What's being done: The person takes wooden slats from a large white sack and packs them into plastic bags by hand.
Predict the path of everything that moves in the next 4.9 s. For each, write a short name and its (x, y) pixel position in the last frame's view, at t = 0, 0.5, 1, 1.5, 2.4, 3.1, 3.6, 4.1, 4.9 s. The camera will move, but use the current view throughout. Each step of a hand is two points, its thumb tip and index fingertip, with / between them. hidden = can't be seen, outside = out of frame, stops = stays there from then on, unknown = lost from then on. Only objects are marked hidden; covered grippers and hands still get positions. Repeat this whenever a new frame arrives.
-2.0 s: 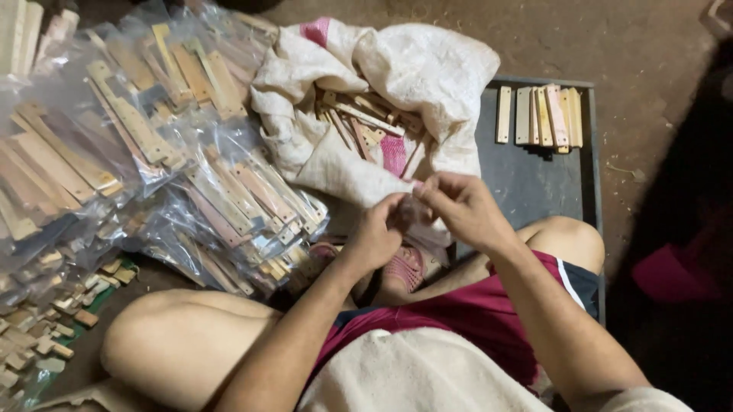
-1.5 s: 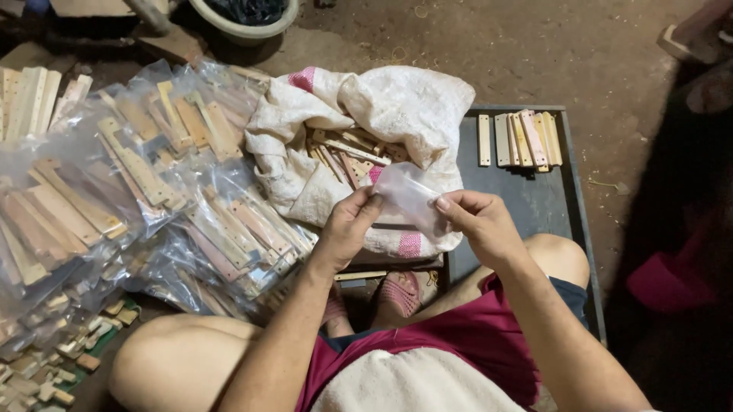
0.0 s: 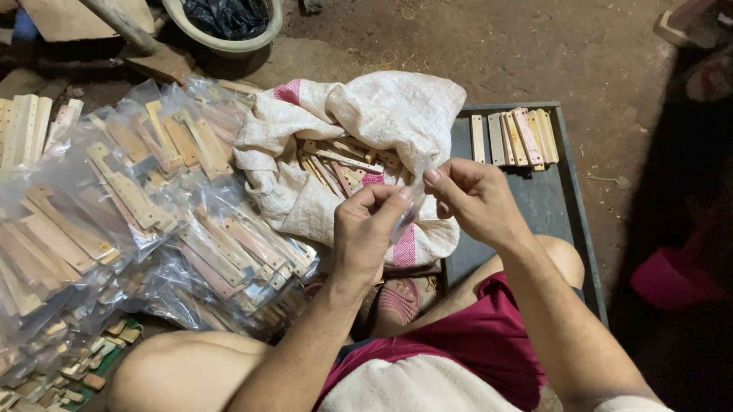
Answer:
clear plastic bag: (410, 206) (411, 198) (422, 207) (427, 206) (417, 164) (414, 164) (425, 154) (414, 160) (424, 171)
pink wooden slat: (528, 136) (528, 136) (528, 136) (528, 136) (528, 136) (527, 125) (431, 158) hidden hidden
left hand: (409, 188)/(409, 190) (400, 188)/(401, 192) (435, 188)/(429, 196) (434, 193)/(423, 199) (391, 149)/(397, 151) (399, 157)/(400, 153) (419, 146)/(423, 145) (400, 150)/(403, 144) (405, 155)/(406, 153)
right hand: (428, 171)/(430, 196) (422, 190)/(425, 193) (423, 195)/(425, 190) (437, 187)/(438, 194) (466, 127)/(455, 134) (552, 133)/(556, 135) (428, 169)/(430, 163) (519, 150)/(527, 148) (569, 164)/(579, 128)

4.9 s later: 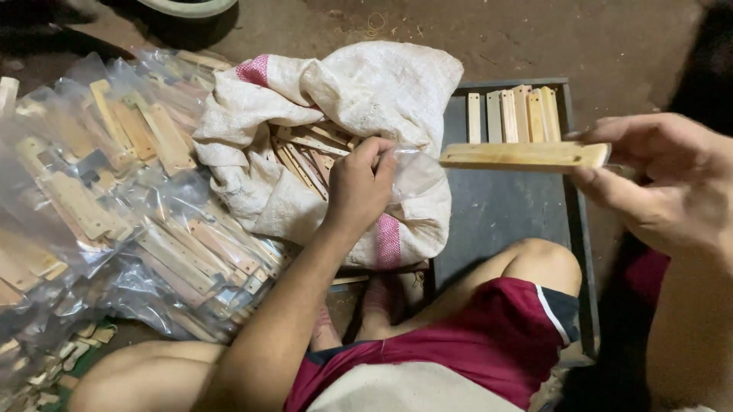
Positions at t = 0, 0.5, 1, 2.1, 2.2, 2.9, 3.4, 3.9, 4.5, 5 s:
clear plastic bag: (415, 174) (374, 174) (285, 168) (303, 178) (295, 179) (280, 177) (281, 182) (269, 186) (279, 174) (303, 194)
wooden slat with crosspiece: hidden hidden hidden hidden hidden hidden hidden hidden (382, 144) (402, 160)
left hand: (392, 156)/(395, 153) (348, 147)/(355, 147) (251, 157)/(261, 154) (283, 163)/(288, 161) (282, 163)/(288, 162) (273, 173)/(276, 168) (262, 180)/(269, 169) (246, 186)/(254, 175) (249, 178)/(258, 169) (271, 194)/(276, 181)
right hand: (581, 176)/(596, 134) (429, 96)/(426, 99) (360, 174)/(359, 157) (307, 158)/(316, 155) (293, 160)/(305, 164) (295, 174)/(294, 166) (291, 168)/(311, 167) (388, 112)/(404, 82) (386, 158)/(396, 151) (433, 180)/(435, 174)

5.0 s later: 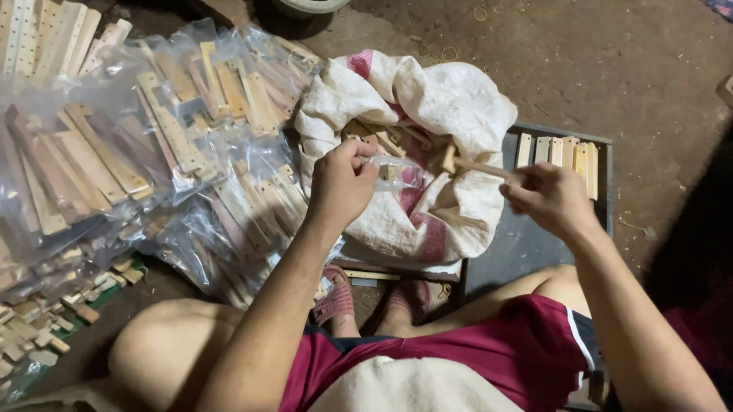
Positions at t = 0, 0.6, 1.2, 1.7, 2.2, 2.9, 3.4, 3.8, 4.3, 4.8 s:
clear plastic bag: (397, 175) (385, 177) (383, 155) (391, 160) (390, 154) (361, 167) (328, 201) (273, 184) (113, 140) (144, 136)
wooden slat with crosspiece: (481, 168) (442, 173) (394, 147) hidden hidden hidden hidden hidden hidden hidden
left hand: (369, 168)/(374, 159) (366, 173)/(370, 153) (366, 173)/(367, 149) (377, 174)/(381, 152) (372, 155)/(371, 126) (329, 139)/(343, 143) (294, 155)/(296, 155) (320, 209)/(310, 204) (122, 137)/(95, 144) (219, 169)/(203, 156)
right hand: (508, 191)/(509, 187) (503, 196)/(508, 169) (387, 169)/(398, 171) (403, 173)/(412, 172) (407, 141)/(404, 140) (368, 120)/(365, 96) (355, 271)/(350, 251) (306, 268)/(306, 245) (145, 182)/(156, 148) (293, 159)/(308, 178)

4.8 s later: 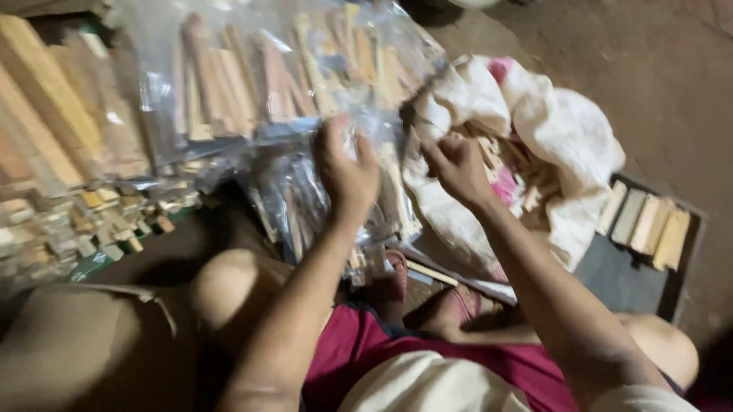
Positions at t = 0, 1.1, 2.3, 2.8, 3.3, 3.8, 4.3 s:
white woven sack with pink stripe: (515, 160) (563, 153) (553, 151) (526, 166) (553, 161) (522, 153) (542, 125)
clear plastic bag: hidden hidden (476, 263) (480, 288) (538, 223) (515, 211) (527, 134)
left hand: (359, 133)/(353, 117) (538, 127)/(530, 129) (512, 144)/(503, 146) (465, 199)/(454, 197) (542, 256)/(538, 232) (491, 219)/(508, 173) (528, 131)/(535, 110)
right hand: (418, 145)/(423, 168) (479, 234)/(479, 231) (509, 274)/(523, 277) (503, 304)/(503, 302) (553, 182)/(545, 206) (527, 207)/(524, 208) (479, 218)/(496, 203)

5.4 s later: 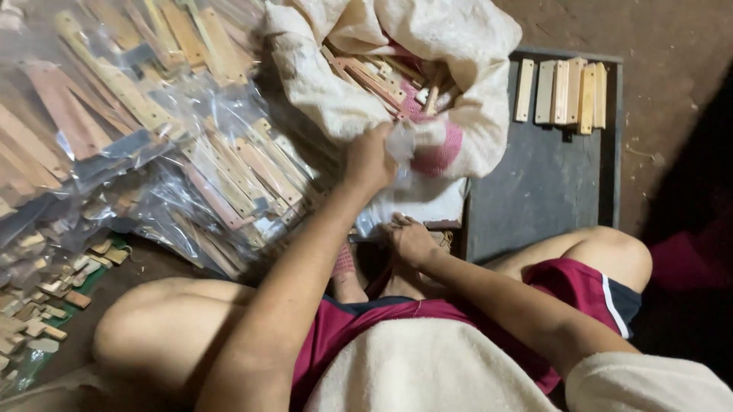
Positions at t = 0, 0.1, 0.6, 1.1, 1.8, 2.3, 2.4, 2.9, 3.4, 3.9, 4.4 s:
white woven sack with pink stripe: (392, 78) (389, 92) (381, 89) stops
clear plastic bag: (400, 154) (411, 166) (381, 170) (381, 197) (420, 183) (459, 149) (487, 96) (433, 102) (457, 94) (451, 94) (484, 99)
flat bunch of empty plastic bags: (384, 215) (379, 231) stops
pale wooden slat: (523, 90) (523, 90) (523, 90) (523, 90) (523, 90) (523, 90) (523, 90) (523, 90) (511, 96) (531, 93) (539, 75)
left hand: (391, 160)/(391, 134) (400, 182)/(398, 150) (373, 196)/(352, 179) (366, 187)/(368, 206) (430, 163)/(432, 179) (443, 111)/(444, 115) (465, 70)/(464, 62) (417, 79)/(416, 81) (448, 71)/(450, 64) (438, 70)/(438, 69) (481, 70)/(481, 73)
right hand: (393, 237)/(389, 233) (389, 247)/(388, 232) (410, 170)/(411, 179) (406, 166)/(399, 174) (425, 158)/(433, 166) (483, 107)/(488, 94) (520, 64)/(536, 47) (525, 110)/(523, 112) (506, 125)/(513, 130) (535, 105)/(541, 107) (532, 89)/(543, 75)

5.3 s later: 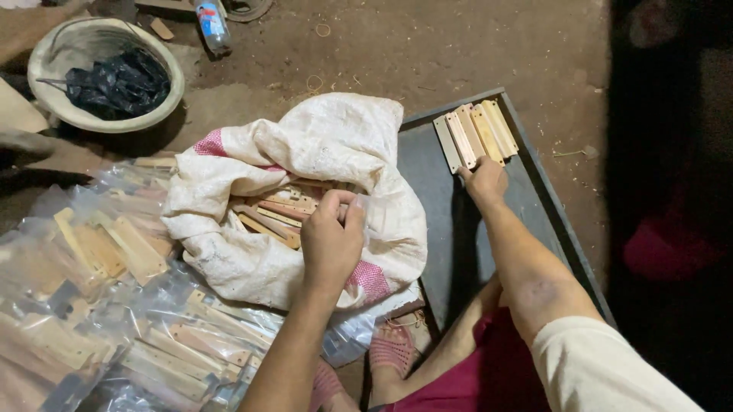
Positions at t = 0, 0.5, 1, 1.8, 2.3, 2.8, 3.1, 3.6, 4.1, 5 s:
clear plastic bag: (363, 215) (350, 212) (320, 235) (275, 243) (282, 241) (284, 251) (281, 254) (287, 250) (299, 282) (294, 271)
light tan wooden slat: (460, 140) (452, 161) (329, 232) hidden hidden hidden hidden hidden hidden hidden
long drilled wooden slat: hidden hidden hidden hidden (344, 206) (320, 233) hidden hidden hidden hidden
left hand: (357, 209)/(360, 206) (338, 202)/(336, 207) (317, 230)/(318, 228) (253, 248)/(256, 248) (261, 247)/(264, 240) (264, 251)/(268, 253) (266, 250)/(272, 247) (270, 258)/(275, 256) (269, 274)/(273, 269) (263, 261)/(266, 258)
right hand: (460, 172)/(475, 169) (508, 174)/(511, 150) (333, 243)/(329, 229) (340, 217)/(348, 215) (378, 209)/(376, 204) (376, 191)/(385, 201) (286, 226)/(303, 237) (290, 247)/(307, 248) (282, 249)/(290, 241) (363, 188)/(364, 169)

